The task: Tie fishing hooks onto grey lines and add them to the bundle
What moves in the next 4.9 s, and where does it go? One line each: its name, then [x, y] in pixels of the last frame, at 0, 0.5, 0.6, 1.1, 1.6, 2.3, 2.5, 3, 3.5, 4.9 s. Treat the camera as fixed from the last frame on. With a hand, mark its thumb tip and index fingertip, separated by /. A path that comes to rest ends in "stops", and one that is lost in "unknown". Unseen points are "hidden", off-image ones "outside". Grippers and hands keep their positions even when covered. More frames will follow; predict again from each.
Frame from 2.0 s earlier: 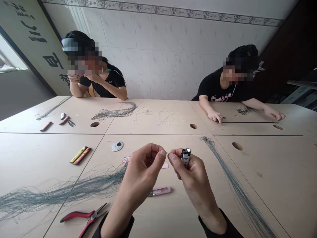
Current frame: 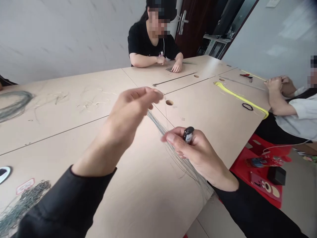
black lighter: [188, 135] [209, 153] [211, 156] [223, 166] [188, 142] [195, 158] [204, 171] [212, 180] [224, 199] hidden
straight bundle of grey lines: [171, 145] [171, 145] [171, 145] [171, 145] [174, 145] [175, 148] [175, 150] [173, 149] [175, 151] [158, 137]
single grey line with hook: [164, 116] [173, 148] [173, 148] [169, 145] hidden hidden hidden hidden hidden hidden
left hand: [157, 95]/[157, 105] [133, 107]/[131, 109] [135, 108]/[132, 108] [136, 106]/[137, 108] [166, 129]/[171, 131] [168, 131]/[169, 133] [168, 131]/[169, 132] [160, 121]/[162, 117] [156, 117]/[156, 110] outside

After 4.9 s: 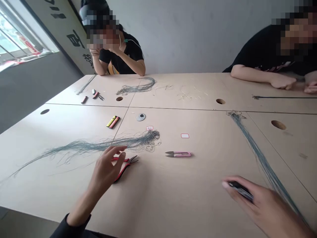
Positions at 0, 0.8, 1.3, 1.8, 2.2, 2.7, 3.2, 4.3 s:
black lighter: hidden [198, 136] [210, 132] [204, 132] [201, 131] [161, 129] [157, 128] [159, 126]
red-handled pliers: [124, 165] [125, 167] [171, 132] [181, 120] [176, 120] stops
pink thread snips: [179, 154] [191, 135] [202, 130] [196, 130] [193, 129] stops
left hand: [125, 152]/[127, 149] [123, 171]/[127, 163] [169, 137]/[170, 135] [178, 122]/[182, 121] [152, 119]/[156, 116] [140, 139]/[144, 136] stops

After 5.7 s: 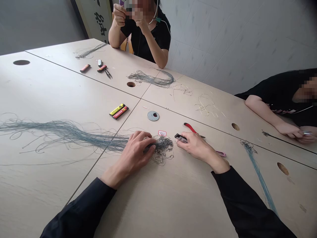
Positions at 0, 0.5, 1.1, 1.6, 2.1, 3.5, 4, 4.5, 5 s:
black lighter: [181, 138] [198, 143] [227, 168] [289, 222] [292, 177] [304, 164] [255, 162] [258, 162] [260, 162]
single grey line with hook: hidden hidden hidden [242, 198] [270, 163] [271, 150] [277, 146] [285, 150] [286, 150]
left hand: [154, 145]/[158, 142] [156, 149]/[159, 136] [118, 147]/[124, 155] [231, 194]/[218, 193] [269, 146]/[263, 171] [290, 141]/[262, 151] [286, 139]/[265, 149] [295, 145]/[274, 156] [298, 144]/[273, 155]
right hand: [178, 142]/[186, 143] [187, 144]/[194, 149] unknown

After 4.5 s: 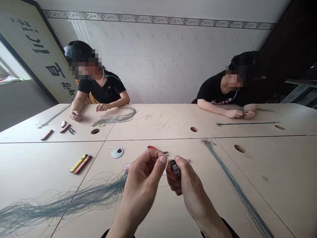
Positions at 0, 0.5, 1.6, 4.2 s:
black lighter: [175, 169] [176, 168] [187, 162] [208, 218]
left hand: [168, 154]/[166, 165] [167, 153]/[165, 164] [167, 152]/[165, 163] [139, 190]/[145, 189]
right hand: [174, 155]/[175, 178] [175, 154]/[176, 177] [170, 155]/[170, 167] [185, 214]/[192, 226]

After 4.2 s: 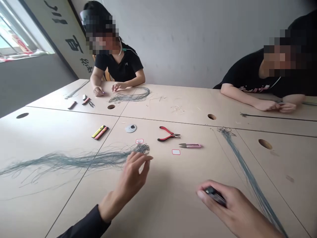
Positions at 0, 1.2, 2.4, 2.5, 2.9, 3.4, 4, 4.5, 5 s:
black lighter: [215, 196] [157, 159] [266, 131] [234, 138] [212, 141] [212, 141] [203, 143] [202, 139] [188, 147]
single grey line with hook: hidden hidden [176, 158] [179, 155] [186, 142] [188, 144] [183, 137] stops
left hand: [149, 161]/[155, 161] [134, 161]/[137, 165] [128, 157]/[133, 157] [130, 153]/[134, 152] [179, 136]/[183, 138] [184, 143]/[184, 148] [182, 132]/[178, 141] [178, 129]/[174, 138] [182, 131]/[182, 139]
right hand: [192, 188]/[196, 199] [155, 159]/[151, 157] [231, 136]/[225, 145] [214, 136]/[214, 145] [190, 138]/[191, 152] [192, 136]/[199, 152] [182, 139]/[182, 151] [188, 134]/[181, 141] [187, 128]/[189, 156]

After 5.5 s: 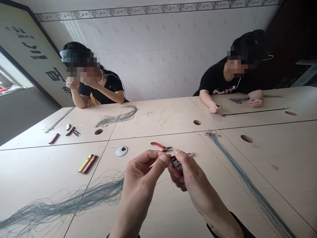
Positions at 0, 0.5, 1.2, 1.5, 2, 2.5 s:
black lighter: [177, 165] [177, 164] [177, 164] [175, 165] [179, 163] [185, 157]
left hand: [170, 154]/[173, 165] [170, 154]/[175, 164] [169, 153]/[172, 161] [169, 153]/[173, 162] [166, 152]/[168, 159] [165, 152]/[166, 159]
right hand: [172, 148]/[181, 173] [173, 148]/[181, 173] [173, 148]/[180, 173] [172, 149]/[180, 173] [176, 145]/[181, 173] [166, 155]/[166, 163]

